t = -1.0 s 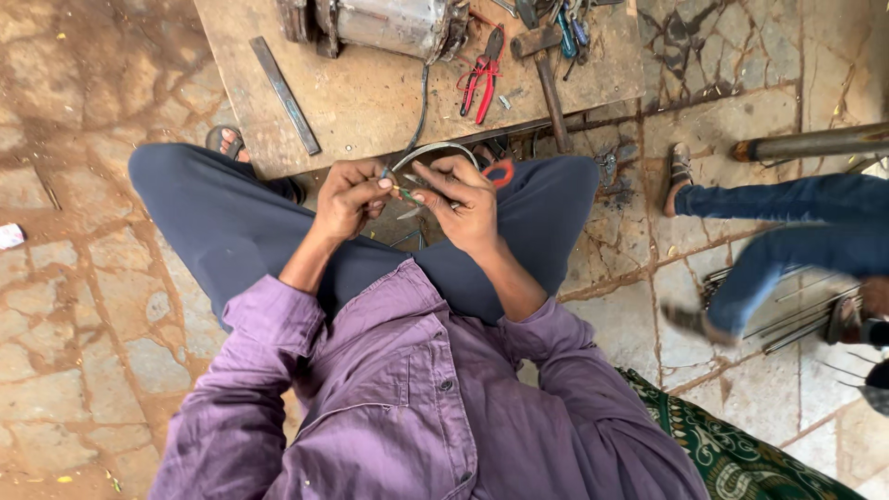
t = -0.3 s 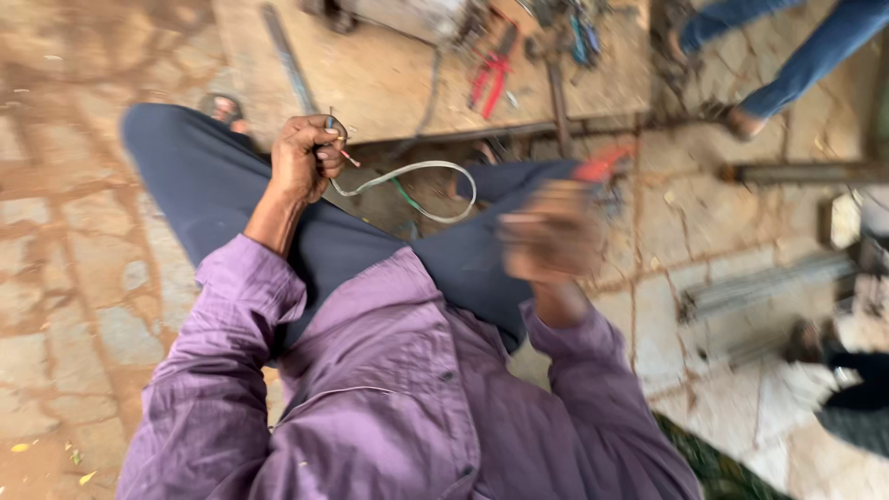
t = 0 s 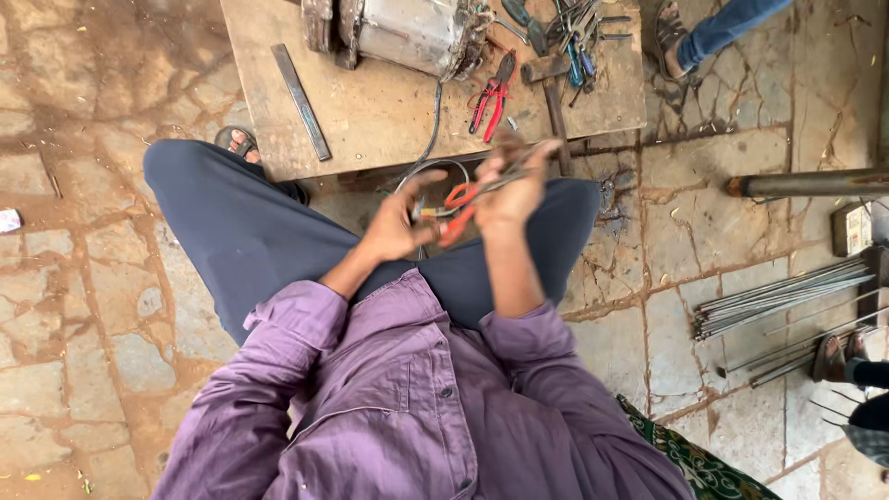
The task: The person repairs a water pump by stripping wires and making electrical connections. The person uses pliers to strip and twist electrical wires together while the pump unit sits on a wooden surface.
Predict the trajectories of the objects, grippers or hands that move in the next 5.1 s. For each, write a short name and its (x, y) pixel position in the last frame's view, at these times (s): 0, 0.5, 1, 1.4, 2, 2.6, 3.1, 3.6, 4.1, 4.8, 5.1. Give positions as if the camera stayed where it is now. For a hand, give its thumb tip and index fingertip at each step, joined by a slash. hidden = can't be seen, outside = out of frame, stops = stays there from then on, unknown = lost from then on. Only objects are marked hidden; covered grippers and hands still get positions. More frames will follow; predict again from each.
orange-handled scissors: (479, 192) (454, 199) (443, 217) (444, 210) (472, 236) (519, 186) (491, 251) (563, 217) (553, 219) (535, 222) (517, 178)
gray electrical cable with colored wires: (424, 167) (426, 174) (398, 181) (408, 168) (435, 164) (423, 214) (452, 192) (429, 174) (435, 170) (428, 187) (431, 190)
left hand: (442, 231)/(441, 177) (439, 226)/(442, 208) (376, 161)/(382, 163) (395, 165)/(394, 160) (366, 159)/(377, 157) (432, 217)/(444, 208) (440, 180)/(417, 190) (381, 212)/(381, 214) (410, 193)/(402, 196) (378, 197)/(381, 202) (416, 218)/(413, 223)
right hand: (562, 145)/(509, 135) (505, 145)/(474, 142) (452, 160)/(443, 164) (433, 160)/(431, 148) (467, 191)/(467, 184) (450, 232)/(420, 222) (479, 201)/(480, 189) (590, 166)/(585, 165) (473, 179)/(474, 156) (506, 236)/(532, 203) (446, 236)/(438, 216)

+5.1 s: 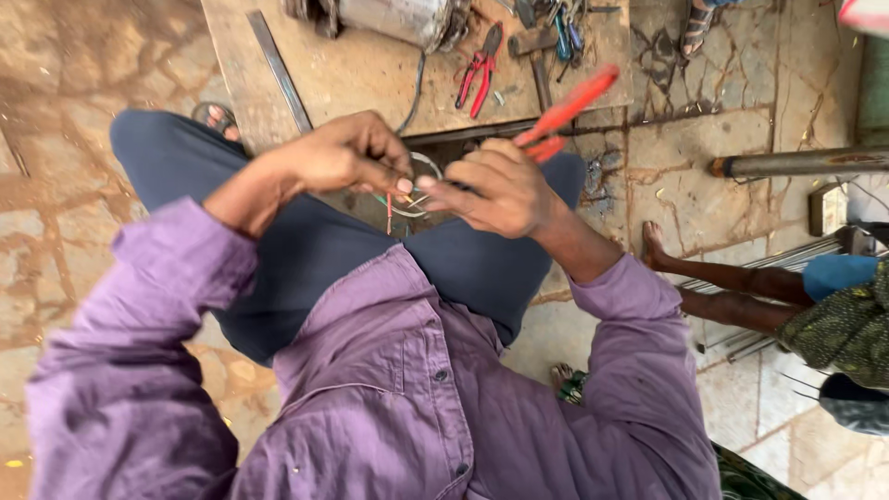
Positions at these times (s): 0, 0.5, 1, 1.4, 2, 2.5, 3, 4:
orange-handled scissors: (507, 150) (522, 173) (487, 223) (473, 189) (457, 148) (391, 106) (372, 111) (372, 111)
gray electrical cable with colored wires: (421, 161) (429, 171) (402, 145) (385, 136) (408, 155) (376, 163) (419, 157) (415, 158)
left hand: (405, 192)/(403, 198) (405, 199)/(404, 203) (417, 175)/(395, 185) (416, 202)/(421, 190) (376, 183)/(375, 185) (391, 210)/(388, 212) (357, 166)/(357, 172) (348, 159)/(349, 168)
right hand: (437, 208)/(428, 184) (457, 234)/(426, 223) (452, 176)/(448, 149) (437, 184)/(431, 166) (444, 93)/(442, 79) (345, 86)/(347, 39) (319, 418)/(288, 420) (312, 437)/(299, 422)

